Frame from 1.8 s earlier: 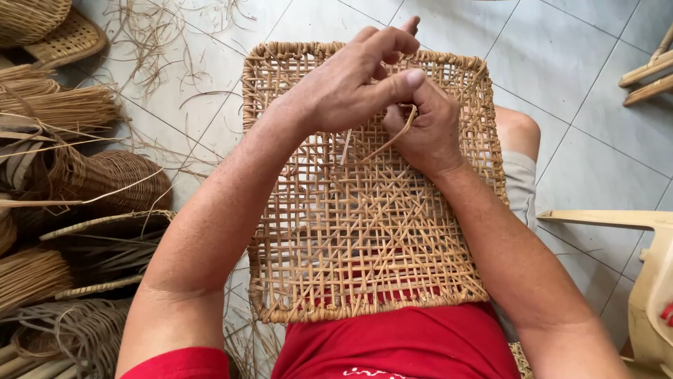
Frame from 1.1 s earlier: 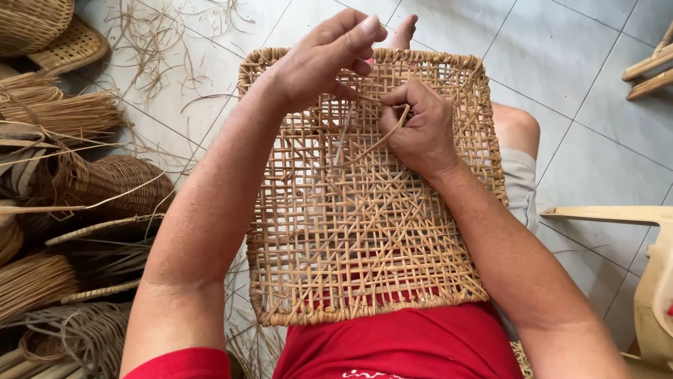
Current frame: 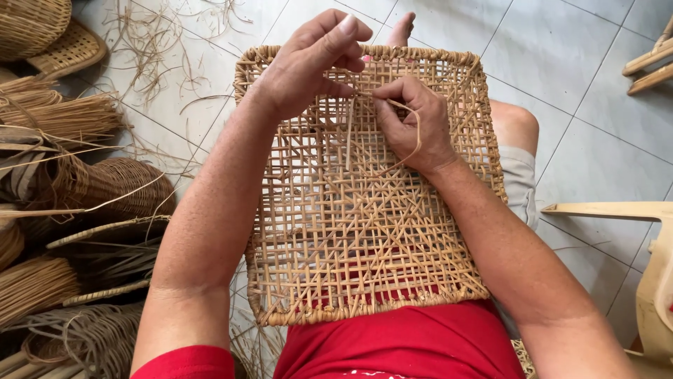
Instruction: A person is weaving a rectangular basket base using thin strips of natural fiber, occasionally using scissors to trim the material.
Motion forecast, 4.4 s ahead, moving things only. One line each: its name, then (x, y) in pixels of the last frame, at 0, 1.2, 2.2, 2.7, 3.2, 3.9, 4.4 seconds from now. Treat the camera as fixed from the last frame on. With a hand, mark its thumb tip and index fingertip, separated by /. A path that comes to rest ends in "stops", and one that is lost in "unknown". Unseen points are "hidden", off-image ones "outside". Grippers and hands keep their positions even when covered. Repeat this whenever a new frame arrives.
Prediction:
thin fiber strip: (417, 124) (373, 97) (388, 120) (391, 139) (391, 117) (440, 84) (449, 104)
left hand: (351, 24)/(366, 40) (396, 57)/(397, 52) (348, 33)/(365, 40) (343, 33)/(355, 33) (342, 36)/(355, 37) (362, 73)/(374, 71) (355, 89)/(361, 84)
right hand: (377, 99)/(376, 97) (384, 97)/(385, 98) (384, 102)/(383, 105) (387, 101)/(384, 105) (392, 96)/(390, 104) (401, 82)/(406, 86) (387, 91)/(392, 90)

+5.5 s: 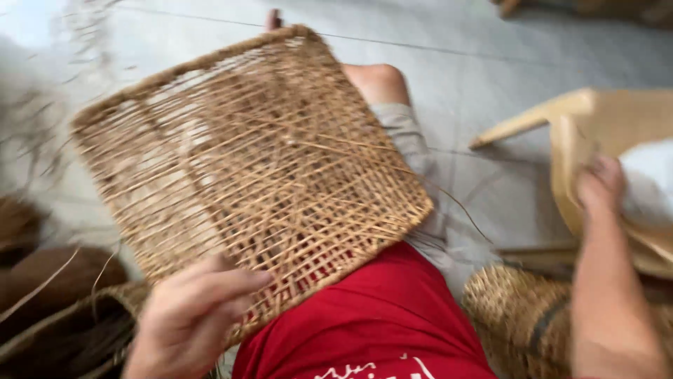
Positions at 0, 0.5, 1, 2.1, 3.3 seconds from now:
rectangular woven basket base: (256, 174) (346, 172) (354, 175) (345, 174) (345, 174)
thin fiber strip: (195, 184) (278, 184) (286, 188) (381, 290) (386, 244)
red-handled scissors: hidden hidden hidden (396, 322) (399, 272)
left hand: (243, 300)/(269, 276) (378, 301)/(407, 280) (375, 289)/(388, 287) (383, 315)/(392, 287) (378, 253)/(382, 247)

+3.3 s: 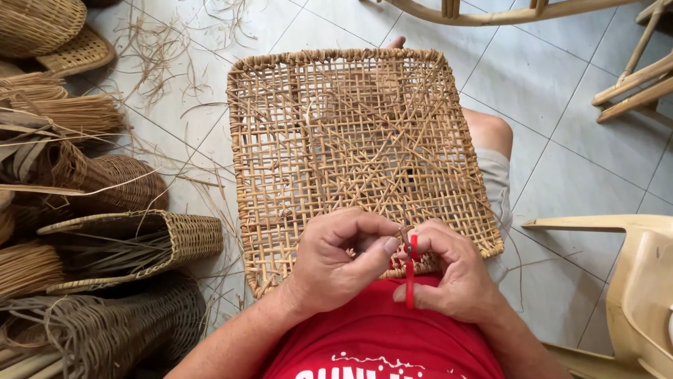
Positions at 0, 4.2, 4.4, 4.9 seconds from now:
thin fiber strip: (402, 232) (288, 178) (333, 215) (344, 215)
red-handled scissors: (410, 263) hidden (626, 289) (626, 289)
left hand: (394, 241)/(397, 235) (243, 192)/(227, 181) (265, 272)/(265, 280) (319, 210)/(325, 210)

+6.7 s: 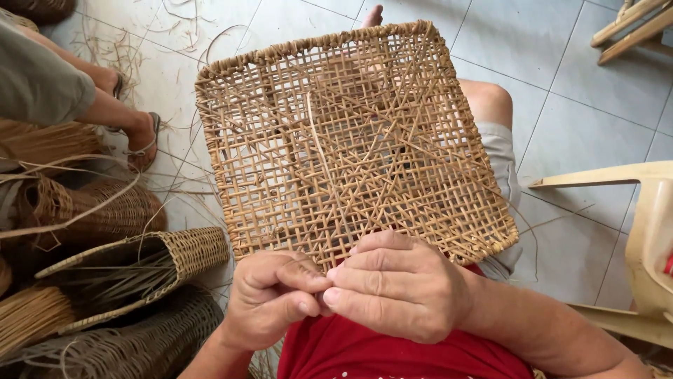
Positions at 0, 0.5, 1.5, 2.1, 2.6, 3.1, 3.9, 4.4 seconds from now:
thin fiber strip: (328, 189) (331, 190) (332, 197) (334, 197) (328, 197) (344, 214) (436, 139) (405, 114)
left hand: (315, 306)/(327, 287) (314, 298)/(324, 283) (310, 290)/(326, 282) (308, 289)/(323, 282) (309, 284)/(325, 278) (290, 204)/(300, 185) (313, 141)/(311, 92) (304, 88)/(299, 87)
right hand: (351, 314)/(330, 297) (349, 311)/(330, 296) (348, 304)/(335, 292) (339, 309)/(332, 294) (339, 307)/(332, 290) (377, 232)/(364, 219) (377, 109)/(378, 102) (379, 116)/(379, 111)

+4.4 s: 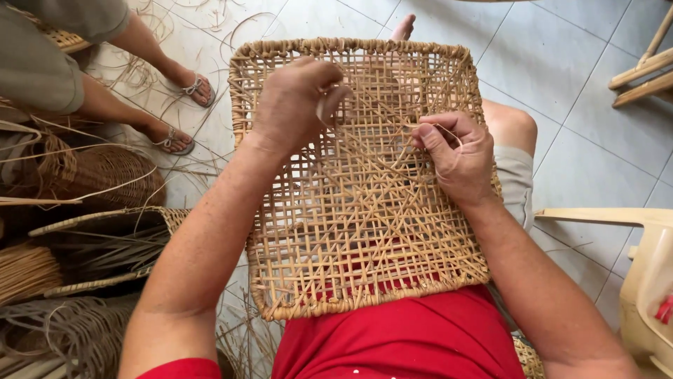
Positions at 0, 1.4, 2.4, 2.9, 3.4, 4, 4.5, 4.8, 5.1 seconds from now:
thin fiber strip: (447, 132) (451, 127) (431, 120) (401, 138) (439, 106) (444, 117) (426, 118) (435, 115) (437, 121)
left hand: (348, 89)/(342, 87) (364, 145)/(361, 140) (363, 143)/(364, 143) (364, 143)/(362, 144) (368, 136)/(363, 130) (353, 101)/(349, 90) (348, 91)/(358, 66) (362, 49)/(371, 33) (383, 42)/(382, 25)
right hand: (420, 129)/(420, 124) (381, 99)/(365, 92) (376, 91)/(369, 94) (370, 95)/(363, 97) (375, 95)/(369, 89) (385, 94)/(377, 93) stops

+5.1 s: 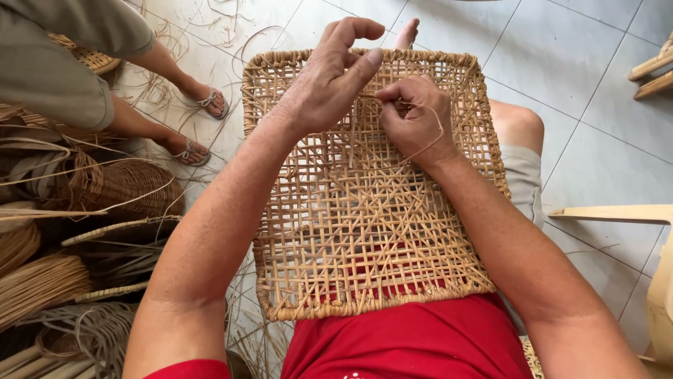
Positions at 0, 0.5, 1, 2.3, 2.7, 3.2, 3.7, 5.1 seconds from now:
thin fiber strip: (439, 124) (430, 129) (450, 95) (451, 79) (445, 86) (413, 127) (350, 114) (357, 136)
left hand: (379, 52)/(380, 36) (411, 35)/(401, 42) (339, 54)/(351, 51) (383, 100)/(377, 101) (377, 101)/(370, 101) (326, 54)/(331, 47) (315, 50)/(336, 42) (331, 76)/(362, 56)
right hand: (385, 99)/(377, 99) (380, 105)/(376, 105) (398, 89)/(394, 86) (379, 98)/(383, 83) (382, 95)/(383, 84) (385, 102)/(382, 93) (371, 110)/(361, 103) (353, 117)/(350, 111)

